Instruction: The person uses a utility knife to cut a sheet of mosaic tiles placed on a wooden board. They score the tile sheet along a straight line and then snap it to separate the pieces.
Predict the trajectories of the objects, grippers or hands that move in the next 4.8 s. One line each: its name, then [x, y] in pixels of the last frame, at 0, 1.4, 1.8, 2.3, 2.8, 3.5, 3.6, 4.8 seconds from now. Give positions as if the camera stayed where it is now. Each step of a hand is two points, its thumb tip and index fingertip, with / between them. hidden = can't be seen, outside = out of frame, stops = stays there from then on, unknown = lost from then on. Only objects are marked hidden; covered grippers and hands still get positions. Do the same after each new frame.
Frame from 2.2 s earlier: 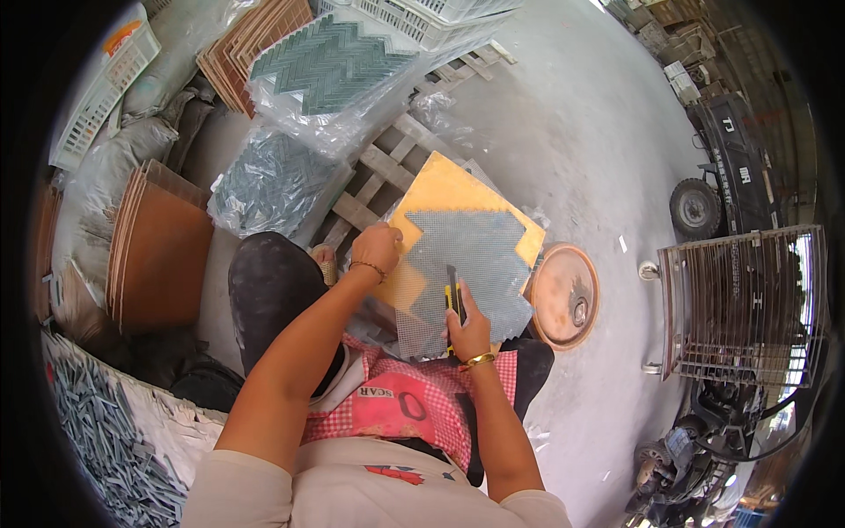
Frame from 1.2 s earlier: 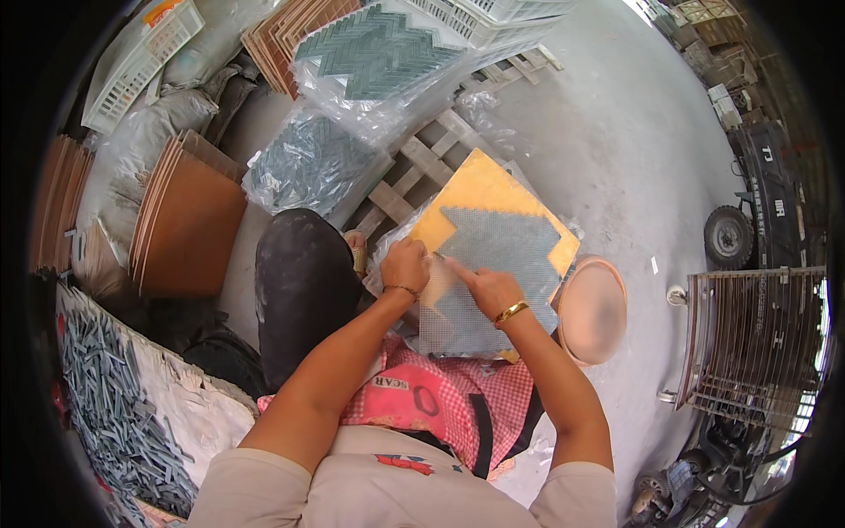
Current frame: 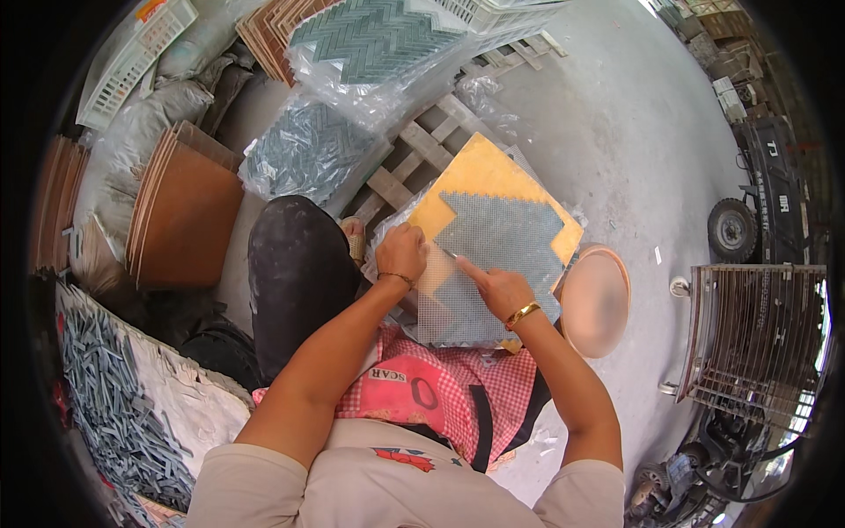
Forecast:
yellow and black utility knife: [454, 259] [463, 294] [456, 289] [443, 303] [432, 315] [462, 306] [448, 301] [507, 254]
green herringbone mosaic tile sheet: [494, 264] [498, 265] [498, 267] [498, 268] [497, 268] [498, 266] [495, 263] [513, 224]
left hand: [424, 246]/[418, 243] [443, 262]/[440, 260] [444, 260]/[441, 261] [443, 256]/[443, 256] [443, 256]/[443, 256] [429, 295]/[415, 295] [424, 296]/[415, 297] [444, 203]/[441, 203]
right hand: [483, 283]/[461, 259] [460, 311]/[471, 277] [451, 308]/[467, 276] [439, 319]/[458, 287] [427, 331]/[445, 298] [468, 327]/[468, 292] [460, 321]/[449, 292] [502, 264]/[520, 235]

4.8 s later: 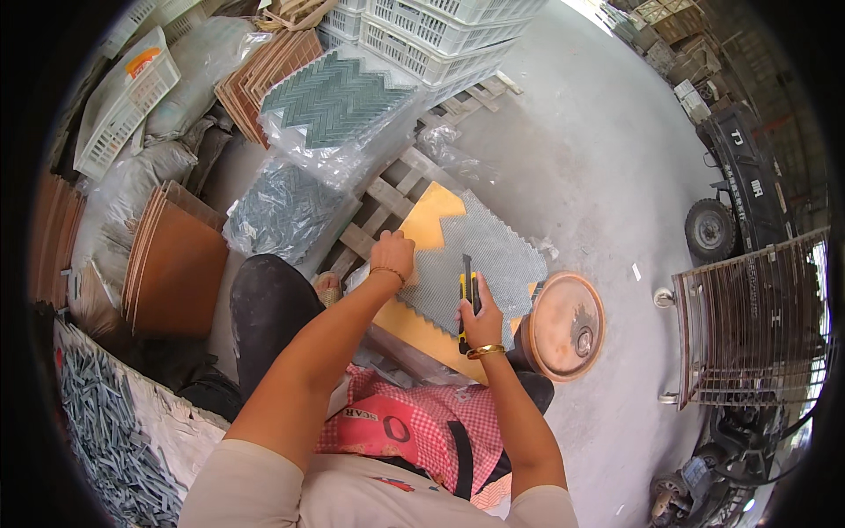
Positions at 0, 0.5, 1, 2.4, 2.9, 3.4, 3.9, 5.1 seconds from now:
yellow and black utility knife: [469, 293] [426, 265] [429, 277] [444, 302] [431, 306] [420, 310] [407, 315] [375, 346]
white mesh offcuts: hidden hidden hidden hidden [420, 273] [423, 270] [417, 265] [580, 428]
left hand: [406, 252]/[404, 253] [408, 254]/[403, 252] [409, 253]/[407, 252] [417, 270]/[417, 269] [414, 272]/[413, 273] [415, 269]/[414, 272] [411, 266]/[413, 265] [575, 432]/[595, 385]
right hand: [464, 303]/[479, 273] [435, 282]/[430, 251] [440, 296]/[434, 266] [442, 318]/[449, 286] [429, 317]/[438, 289] [417, 315]/[430, 290] [404, 318]/[417, 294] [380, 357]/[390, 324]

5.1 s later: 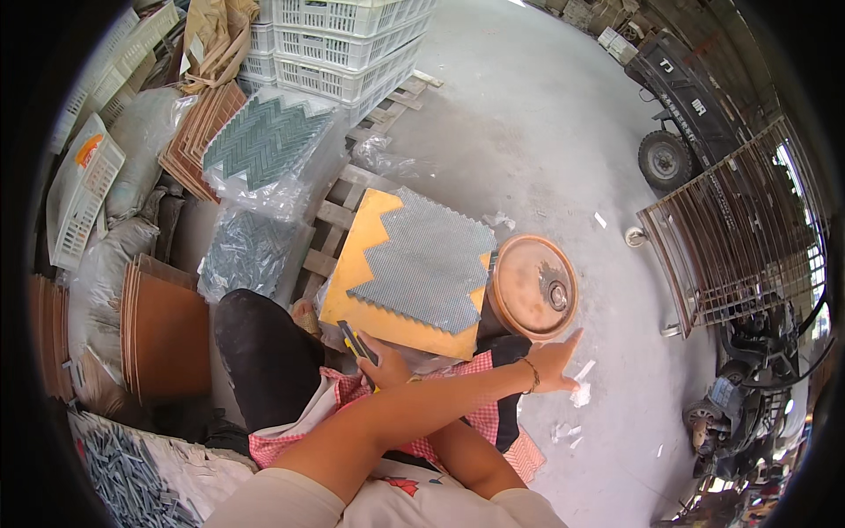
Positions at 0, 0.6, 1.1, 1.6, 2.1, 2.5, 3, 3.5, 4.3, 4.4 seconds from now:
yellow and black utility knife: [358, 348] [543, 283] [542, 292] stops
green herringbone mosaic tile sheet: [425, 261] [435, 262] [428, 259] [420, 251] [359, 190] [226, 229] [236, 275] [247, 261] [254, 256] [255, 258]
white mesh offcuts: [582, 383] [576, 441] stops
left hand: [570, 384]/[577, 333] [404, 316]/[405, 302] [470, 301]/[461, 267] [470, 269]/[456, 258] [351, 148]/[348, 138] [186, 261]/[183, 229] [218, 311]/[210, 298] [238, 297]/[224, 288] [252, 295]/[245, 290] [254, 295]/[251, 292]
right hand: [365, 359]/[367, 326] [532, 291]/[553, 283] [483, 281]/[492, 270] [509, 265]/[503, 251] [397, 252]/[379, 244] [295, 224]/[291, 207] [276, 260]/[273, 251] [283, 244]/[290, 220] [359, 260]/[356, 244] [373, 258]/[370, 240]

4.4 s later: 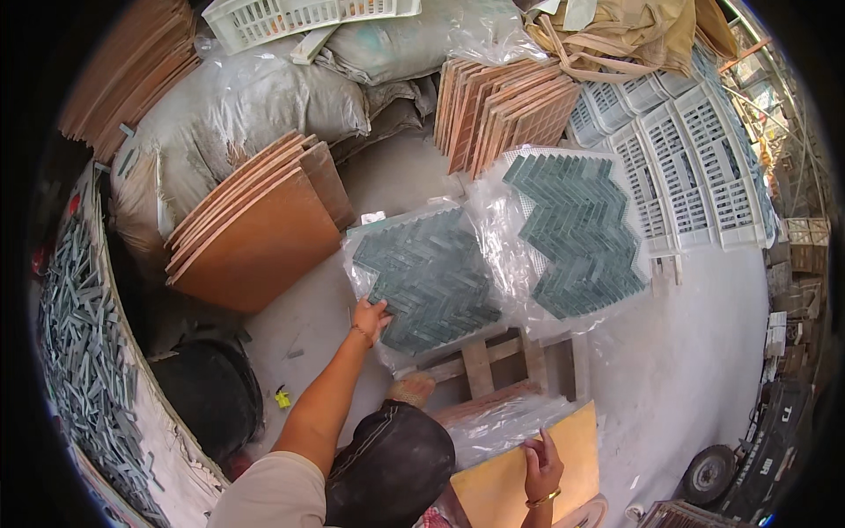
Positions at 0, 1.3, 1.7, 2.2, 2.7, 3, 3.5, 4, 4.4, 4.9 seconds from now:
green herringbone mosaic tile sheet: hidden hidden hidden hidden hidden outside outside outside [519, 527] [523, 522]
square yellow wooden board: [528, 475] [528, 475] [528, 475] [514, 456] [528, 464] [537, 461] [561, 482] [571, 495] stops
left hand: [385, 301]/[384, 290] [361, 265]/[349, 239] [378, 300]/[377, 265] [484, 372]/[491, 342] [477, 417]/[477, 390] [539, 428]/[528, 426] [572, 448]/[563, 444] [588, 456]/[580, 452] stops
right hand: [529, 449]/[543, 429] [534, 506]/[551, 491] [527, 523]/[546, 510] [487, 519]/[514, 522] outside outside/[466, 524] [511, 492]/[534, 492] [504, 511]/[516, 507] [500, 501]/[514, 501] [528, 503]/[524, 492]

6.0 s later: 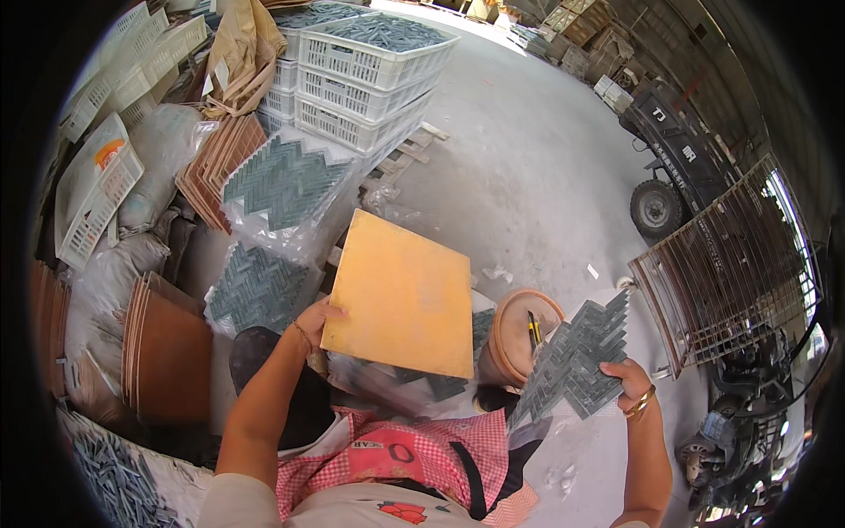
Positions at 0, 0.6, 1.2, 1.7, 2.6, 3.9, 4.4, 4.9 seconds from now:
green herringbone mosaic tile sheet: [576, 359] [456, 325] [417, 326] stops
square yellow wooden board: [403, 296] [412, 320] stops
clear plastic film sheet: [539, 422] [459, 331] [415, 333] [418, 326] [401, 301] [260, 303] stops
left hand: [347, 315]/[360, 297] [355, 334]/[343, 328] [356, 332]/[350, 325] [360, 320]/[358, 316] [339, 291]/[334, 295] [282, 330]/[270, 313] [275, 290]/[256, 272] [270, 319]/[254, 299]
right hand: [602, 364]/[592, 353] [440, 319]/[450, 317] [460, 353]/[475, 342] [462, 323]/[475, 308] [460, 358]/[466, 344] [451, 357]/[454, 350] [455, 361]/[459, 353] [461, 363]/[463, 358]

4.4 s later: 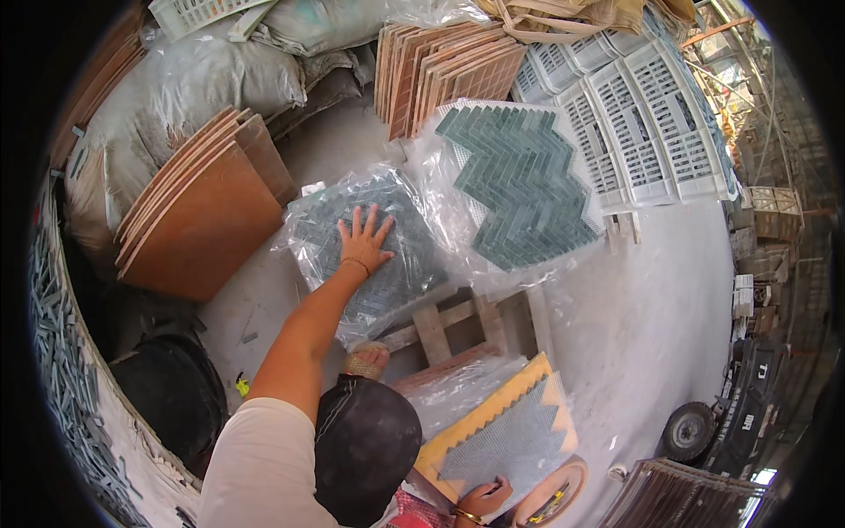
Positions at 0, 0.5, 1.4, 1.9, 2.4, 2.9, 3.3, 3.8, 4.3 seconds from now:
left hand: [393, 255]/[390, 217] [363, 285]/[364, 250] [360, 257]/[364, 224] [281, 230]/[281, 232] [277, 224]/[273, 219] [285, 218]/[274, 198] [362, 260]/[361, 224] [403, 302]/[421, 271] [407, 310]/[425, 280]

